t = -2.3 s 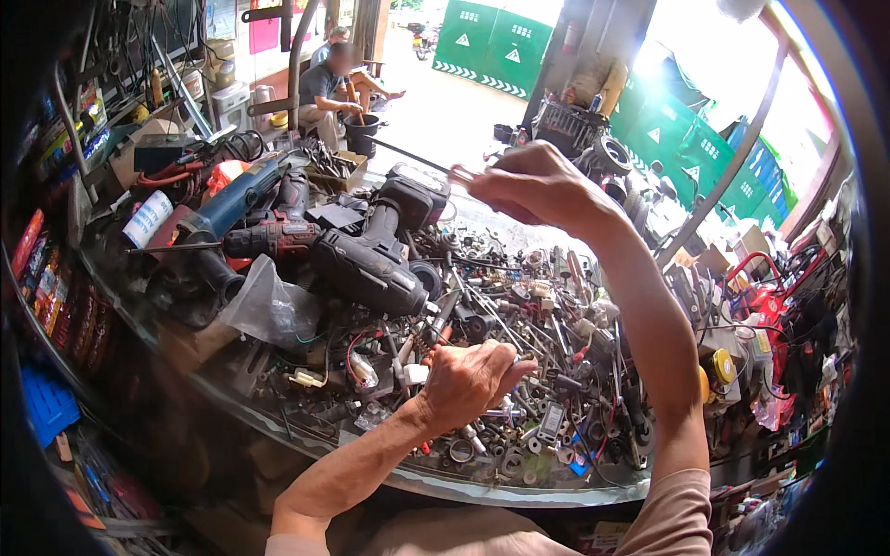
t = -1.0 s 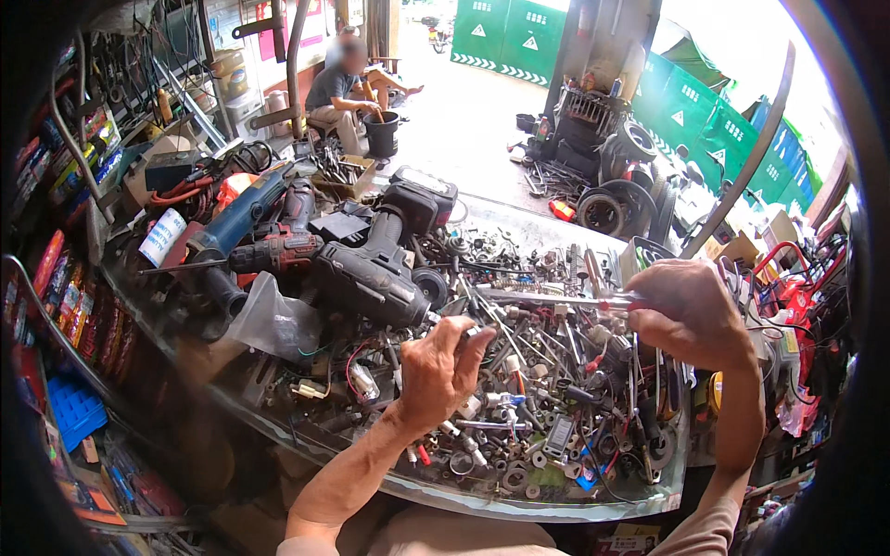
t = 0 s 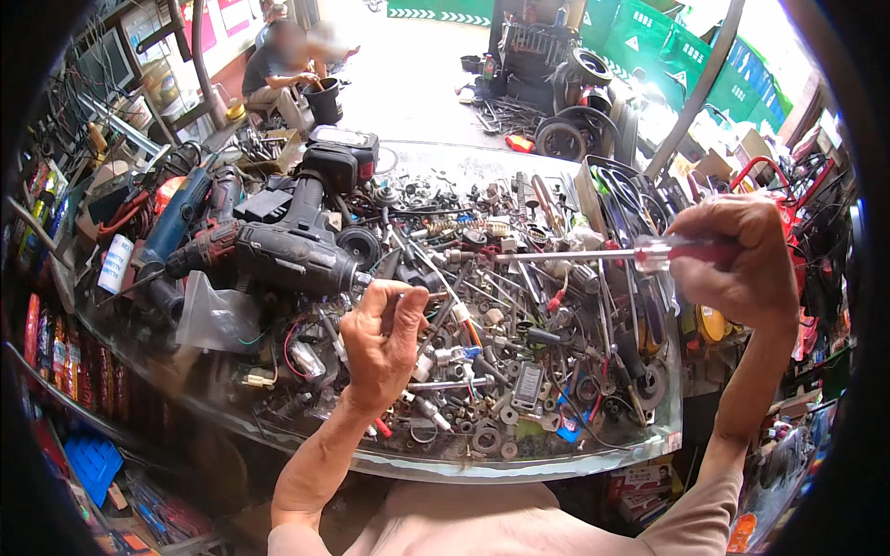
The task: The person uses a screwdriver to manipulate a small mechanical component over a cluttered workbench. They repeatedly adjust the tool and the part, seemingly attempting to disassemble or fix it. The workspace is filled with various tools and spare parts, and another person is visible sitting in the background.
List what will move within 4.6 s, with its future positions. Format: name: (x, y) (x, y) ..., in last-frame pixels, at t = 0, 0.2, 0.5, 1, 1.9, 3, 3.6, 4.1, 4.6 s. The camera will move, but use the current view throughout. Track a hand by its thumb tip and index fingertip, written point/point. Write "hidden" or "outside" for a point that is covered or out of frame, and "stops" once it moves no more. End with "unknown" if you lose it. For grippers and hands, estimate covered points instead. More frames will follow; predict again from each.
long red-handled screwdriver: (619, 253) (616, 270) (590, 289) (533, 327) (532, 334) (538, 324) (539, 322) (538, 326) (546, 330)
small metal part with screw: (428, 295) (421, 291) (420, 296) (393, 281) (399, 288) (403, 289) (404, 290) (399, 290) (413, 299)
left hand: (418, 292)/(416, 305) (405, 280)/(410, 307) (398, 280)/(415, 304) (357, 264)/(390, 279) (367, 270)/(392, 281) (369, 273)/(396, 278) (369, 274)/(397, 278) (370, 272)/(396, 280) (385, 278)/(407, 290)
right hand: (688, 267)/(681, 244) (697, 289)/(692, 269) (674, 331)/(653, 318) (609, 355)/(609, 334) (600, 357)/(594, 342) (612, 344)/(630, 308) (609, 341)/(616, 318) (612, 350)/(628, 314) (633, 331)/(631, 313)

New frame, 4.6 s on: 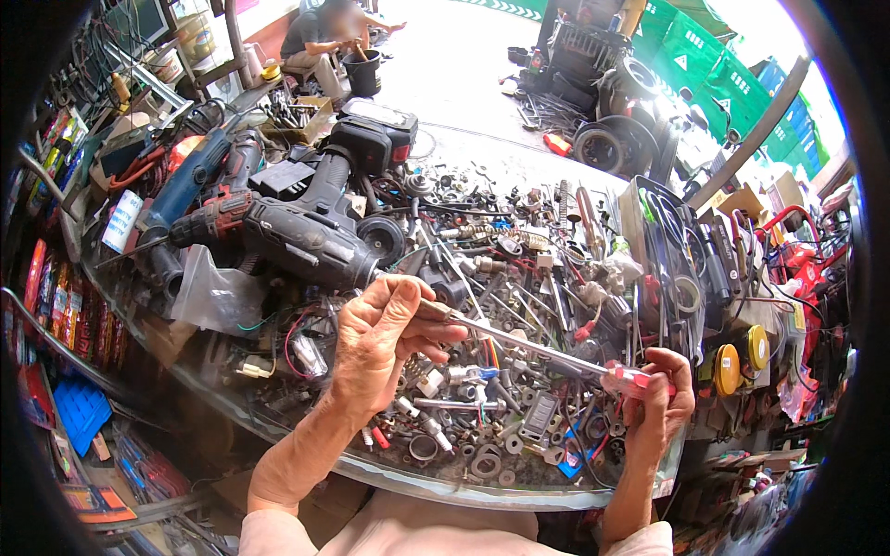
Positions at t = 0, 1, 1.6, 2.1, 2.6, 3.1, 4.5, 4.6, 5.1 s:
long red-handled screwdriver: (567, 359) (553, 357) (611, 363) (576, 352) (568, 356) (579, 368) stops
small metal part with screw: (432, 310) (433, 316) (448, 317) (458, 317) (446, 309) stops
left hand: (405, 284)/(427, 298) (413, 297)/(436, 302) (419, 294)/(434, 298) (443, 294)/(453, 291) (427, 293)/(448, 301) (414, 294)/(439, 306) (418, 294)/(443, 308) stops
right hand: (657, 380)/(655, 355) (650, 371)/(646, 360) (629, 368)/(632, 341) (668, 379)/(677, 360) (667, 368)/(659, 358) (661, 382)/(662, 364) (656, 382)/(663, 358) (659, 377)/(662, 360) (661, 376)/(659, 366)

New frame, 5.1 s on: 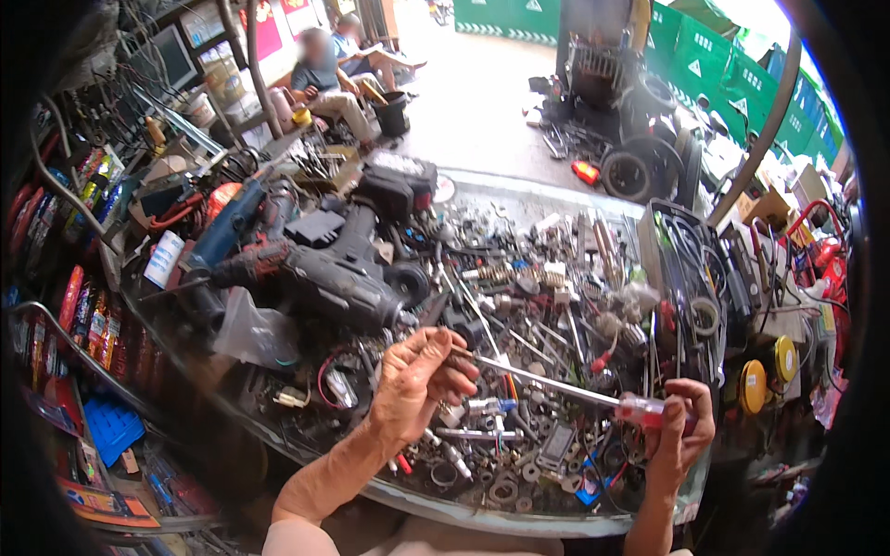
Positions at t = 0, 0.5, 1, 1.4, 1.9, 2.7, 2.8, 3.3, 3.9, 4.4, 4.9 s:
right hand: (672, 401)/(674, 391) (680, 398)/(674, 393) (682, 399)/(686, 378) (681, 400)/(687, 374) (675, 402)/(683, 378) (680, 407)/(677, 389) (680, 406)/(678, 387) (674, 407)/(677, 383) (670, 409)/(677, 387) (668, 415)/(684, 376) (669, 409)/(679, 376)

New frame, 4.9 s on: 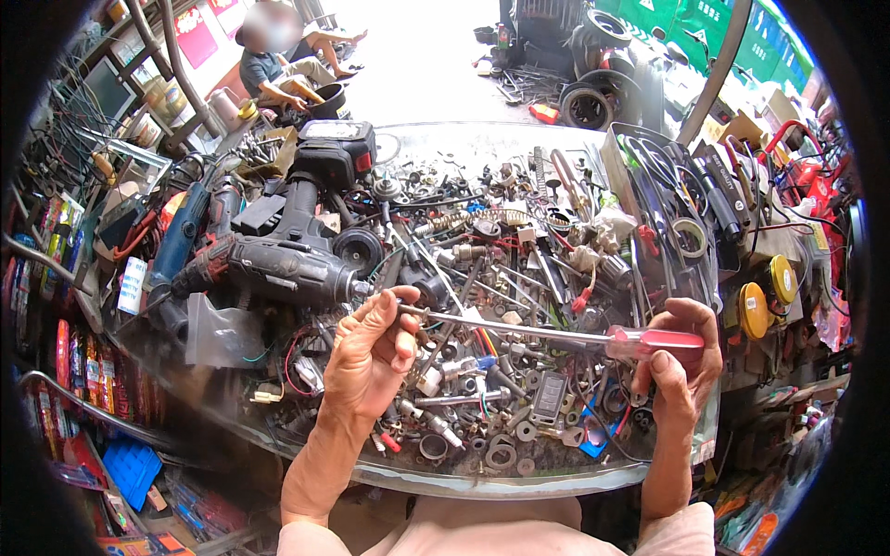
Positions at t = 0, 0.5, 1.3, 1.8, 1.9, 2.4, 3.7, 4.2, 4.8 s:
long red-handled screwdriver: (567, 335) (573, 339) (574, 343) (586, 346) stops
small metal part with screw: (406, 309) (414, 313) (420, 315) (431, 320) (435, 320) (426, 318) (422, 320) (419, 317) (428, 318)
left hand: (377, 294)/(412, 293) (380, 297)/(416, 295) (390, 301)/(423, 298) (403, 307)/(434, 304) (408, 310)/(438, 306) (401, 309)/(420, 299) (398, 308)/(415, 303) (395, 305)/(411, 300) (403, 310)/(418, 301)
right hand: (669, 347)/(675, 307) (674, 345)/(680, 307) (674, 349)/(679, 316) (699, 336)/(684, 332) (704, 334)/(687, 332) (684, 341)/(688, 301) (698, 336)/(692, 319) (691, 339)/(689, 320) (700, 338)/(693, 324)

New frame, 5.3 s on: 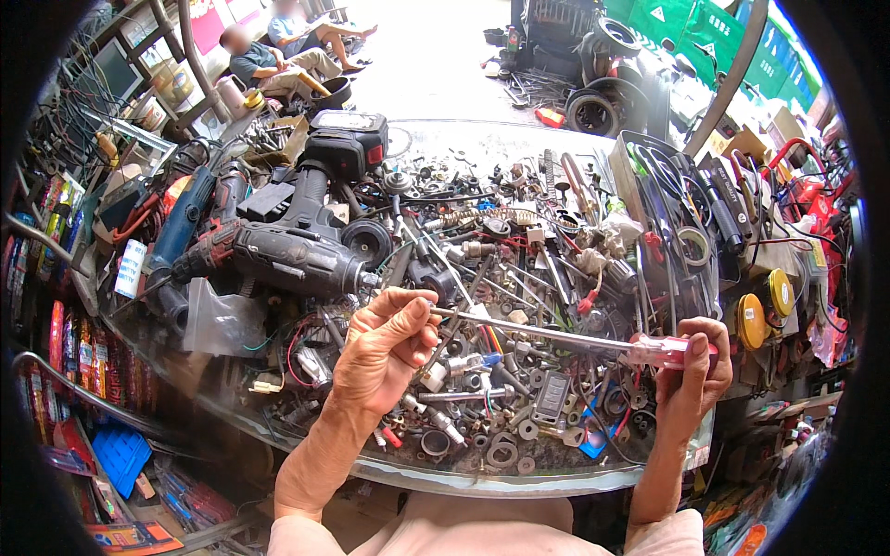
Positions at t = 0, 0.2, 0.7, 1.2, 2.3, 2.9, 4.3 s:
right hand: (696, 340)/(688, 327) (691, 346)/(691, 318) (690, 345)/(688, 320) (693, 349)/(693, 320) (692, 350)/(694, 319) (696, 346)/(687, 329) (672, 343)/(672, 316)

